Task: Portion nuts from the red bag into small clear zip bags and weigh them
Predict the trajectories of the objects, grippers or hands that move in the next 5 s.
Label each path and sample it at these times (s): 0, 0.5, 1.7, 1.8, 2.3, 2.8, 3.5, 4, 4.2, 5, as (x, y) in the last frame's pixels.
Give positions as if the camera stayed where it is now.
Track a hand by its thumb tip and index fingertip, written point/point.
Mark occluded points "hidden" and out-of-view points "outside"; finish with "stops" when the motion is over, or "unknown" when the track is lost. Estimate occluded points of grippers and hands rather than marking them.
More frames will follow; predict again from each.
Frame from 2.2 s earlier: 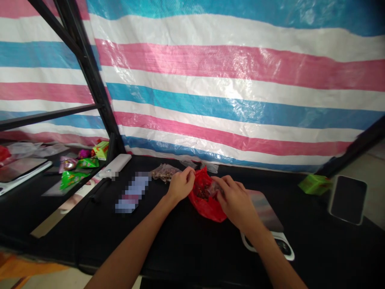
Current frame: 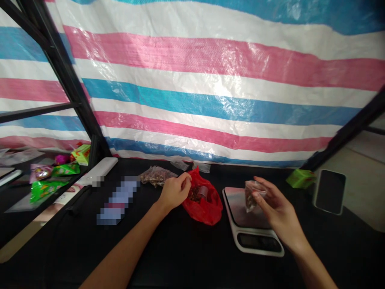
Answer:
clear zip bag of nuts: (253, 195) (256, 209) (247, 204) (250, 201) (205, 187) (203, 187) (204, 187) (209, 188) (209, 189) (246, 203)
right hand: (253, 193)/(253, 180) (273, 193)/(269, 186) (245, 204)/(249, 189) (243, 198)/(242, 186) (208, 190)/(197, 176) (206, 190)/(194, 175) (205, 188)/(194, 175) (206, 189)/(197, 175) (206, 192)/(198, 176) (239, 205)/(234, 187)

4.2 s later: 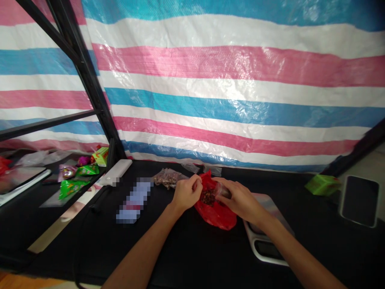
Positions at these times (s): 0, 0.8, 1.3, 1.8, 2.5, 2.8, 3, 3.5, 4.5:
clear zip bag of nuts: (223, 192) (263, 208) (270, 216) (270, 216) (246, 196) (222, 191) (219, 190) (217, 190) (227, 188)
right hand: (220, 195)/(211, 178) (255, 210)/(248, 191) (279, 192)/(276, 186) (274, 205)/(270, 195) (246, 202)/(242, 186) (222, 194)/(213, 179) (220, 191)/(209, 178) (218, 193)/(207, 174) (223, 190)/(219, 174)

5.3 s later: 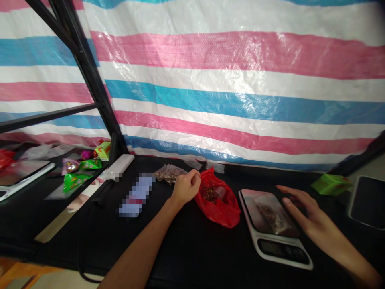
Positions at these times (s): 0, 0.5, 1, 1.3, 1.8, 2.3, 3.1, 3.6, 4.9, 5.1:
clear zip bag of nuts: (272, 215) (272, 215) (272, 215) (266, 206) (218, 176) (212, 178) (216, 187) stops
left hand: (196, 176)/(200, 179) (197, 177)/(200, 180) (196, 176)/(200, 180) (197, 177)/(201, 180) (215, 187)/(216, 172) (208, 184)/(212, 180) (209, 183)/(212, 184) (207, 182)/(209, 186) stops
right hand: (283, 201)/(277, 188) (294, 213)/(287, 198) (269, 209)/(271, 190) (259, 206)/(263, 189) (214, 176)/(216, 168) (219, 176)/(221, 167) (224, 184)/(216, 171) (219, 183)/(215, 169) stops

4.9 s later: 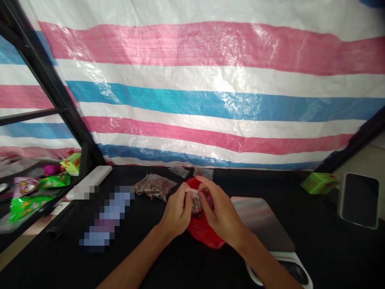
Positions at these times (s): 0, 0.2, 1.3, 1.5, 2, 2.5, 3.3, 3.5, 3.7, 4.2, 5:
clear zip bag of nuts: (196, 201) (196, 202) (198, 202) (198, 202) (162, 182) hidden hidden hidden hidden (165, 187) (165, 187)
small clear zip bag: (179, 171) (179, 171) (179, 171) (179, 171) (179, 171) (179, 171) (183, 176) (178, 169) (176, 177) (184, 190) (183, 188)
red plastic bag of nuts: (205, 222) (205, 222) (205, 222) (205, 222) (205, 222) (205, 222) (205, 222) (205, 222) (205, 222) (211, 209) (207, 206)
left hand: (190, 193)/(194, 196) (189, 193)/(194, 195) (192, 193)/(196, 195) (194, 194)/(198, 196) (160, 170)/(162, 173) (178, 182)/(180, 173) (182, 182)/(186, 178) (178, 176)/(179, 175) (177, 178)/(178, 177) (193, 196)/(184, 183) (194, 198)/(183, 179)
right hand: (202, 195)/(195, 178) (202, 194)/(195, 178) (201, 196)/(197, 182) (200, 196)/(196, 180) (211, 183)/(209, 169) (206, 194)/(205, 200) (220, 203)/(205, 206) (225, 206)/(209, 207) (220, 204)/(210, 202) (216, 198)/(206, 192) (205, 204)/(194, 193)

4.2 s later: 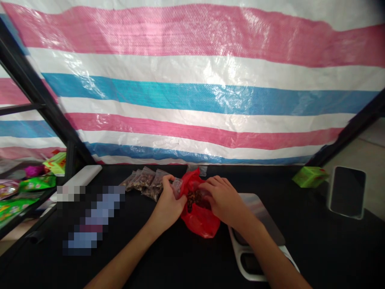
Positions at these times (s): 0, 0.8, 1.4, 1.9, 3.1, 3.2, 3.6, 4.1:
small clear zip bag: (176, 187) (174, 186) (173, 185) (180, 191) (176, 185) (180, 185) (183, 193) (183, 192)
small clear plastic scoop cup: (205, 197) (194, 196) (195, 195) (204, 192) (197, 186) (197, 184) (192, 190) (190, 190)
left hand: (185, 193)/(176, 180) (185, 195)/(174, 176) (181, 193)/(173, 175) (185, 198)/(182, 182) (181, 187)/(177, 169) (178, 191)/(180, 171) (189, 197)/(188, 181) (193, 196)/(190, 179)
right hand: (208, 194)/(198, 188) (196, 201)/(185, 190) (197, 201)/(189, 190) (212, 194)/(199, 187) (200, 191)/(195, 182) (199, 190)/(194, 179) (195, 195)/(188, 187) (197, 191)/(185, 185)

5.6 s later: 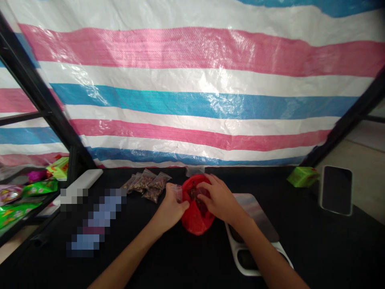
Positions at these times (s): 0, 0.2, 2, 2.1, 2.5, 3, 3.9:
small clear zip bag: (177, 193) (163, 184) (178, 196) (179, 196) (169, 188) (173, 190) (167, 187)
red plastic bag of nuts: (197, 206) (190, 202) (203, 188) (203, 188) (196, 193) (197, 195) (194, 196)
left hand: (189, 201)/(179, 190) (173, 183)/(164, 182) (195, 199)/(181, 194) (195, 198)/(181, 194) (183, 191)/(176, 189) (184, 194)/(180, 188) (178, 191)/(174, 184)
right hand: (201, 195)/(196, 189) (199, 188)/(199, 186) (206, 183)/(201, 182) (205, 184)/(201, 182) (208, 192)/(199, 186) (209, 195)/(199, 190) (199, 199)/(193, 195)

